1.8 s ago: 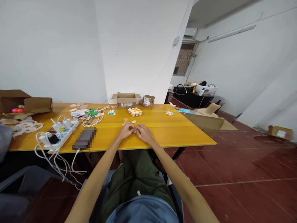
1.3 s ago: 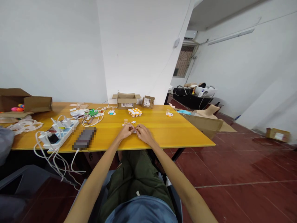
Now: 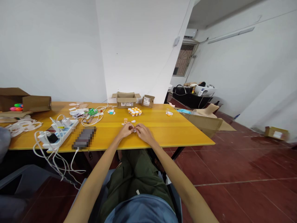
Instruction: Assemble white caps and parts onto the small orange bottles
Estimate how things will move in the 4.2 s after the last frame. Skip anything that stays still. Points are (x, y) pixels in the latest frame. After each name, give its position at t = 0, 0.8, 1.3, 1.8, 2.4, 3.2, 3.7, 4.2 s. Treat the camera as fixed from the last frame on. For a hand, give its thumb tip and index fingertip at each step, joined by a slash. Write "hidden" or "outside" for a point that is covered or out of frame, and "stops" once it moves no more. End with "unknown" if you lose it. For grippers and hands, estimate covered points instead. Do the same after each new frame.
left hand: (134, 130)/(134, 131) (126, 124)/(127, 123) (124, 126)/(128, 124) (127, 126)/(128, 128) (126, 127)/(127, 123) (122, 126)/(124, 123) (127, 127)/(129, 127) (133, 126)/(134, 127)
right hand: (135, 130)/(133, 132) (139, 127)/(136, 129) (141, 128)/(137, 129) (141, 129)/(137, 129) (139, 128)/(135, 127) (135, 128)/(133, 123) (136, 128)/(131, 123) (135, 127)/(131, 126)

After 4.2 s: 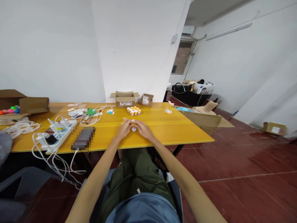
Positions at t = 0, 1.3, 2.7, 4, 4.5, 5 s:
left hand: (132, 125)/(133, 126) (132, 131)/(135, 132) (134, 131)/(136, 128) stops
right hand: (134, 126)/(130, 125) (137, 122)/(139, 124) (137, 122)/(139, 124) (136, 123)/(138, 127) stops

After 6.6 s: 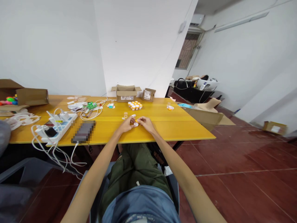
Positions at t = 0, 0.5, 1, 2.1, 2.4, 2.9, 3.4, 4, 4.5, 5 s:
round orange cap: (137, 121) (136, 123) (136, 122) (136, 124) (137, 125) (138, 126) (139, 126) (139, 127) (137, 126) (136, 124)
left hand: (137, 125)/(136, 121) (137, 125)/(136, 122) (139, 125)/(136, 123) (137, 126)/(136, 124) (136, 127)/(136, 125) (135, 130)/(137, 126) (136, 129)/(138, 125) (136, 131)/(138, 124) (135, 131)/(137, 123) (135, 127)/(137, 123)
right hand: (136, 121)/(137, 122) (135, 123)/(135, 122) (134, 123)/(134, 122) (134, 125)/(133, 124) (134, 125)/(134, 125) (136, 125)/(137, 125) (138, 127)/(137, 125) (138, 127)/(137, 125) (136, 125)/(135, 125) (136, 125)/(134, 124)

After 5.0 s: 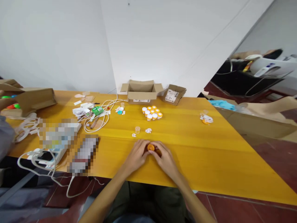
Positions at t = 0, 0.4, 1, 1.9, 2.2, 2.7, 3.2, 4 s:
left hand: (149, 151)/(152, 145) (149, 151)/(151, 145) (149, 151)/(152, 145) (148, 150)/(152, 146) (150, 150)/(152, 147) (150, 149)/(151, 147) (153, 149)/(152, 148) (152, 146)/(153, 140)
right hand: (150, 149)/(148, 146) (150, 149)/(147, 146) (150, 149)/(147, 146) (149, 148)/(148, 146) (149, 148)/(147, 146) (152, 146)/(149, 145) (153, 146)/(149, 145) (154, 143)/(150, 145)

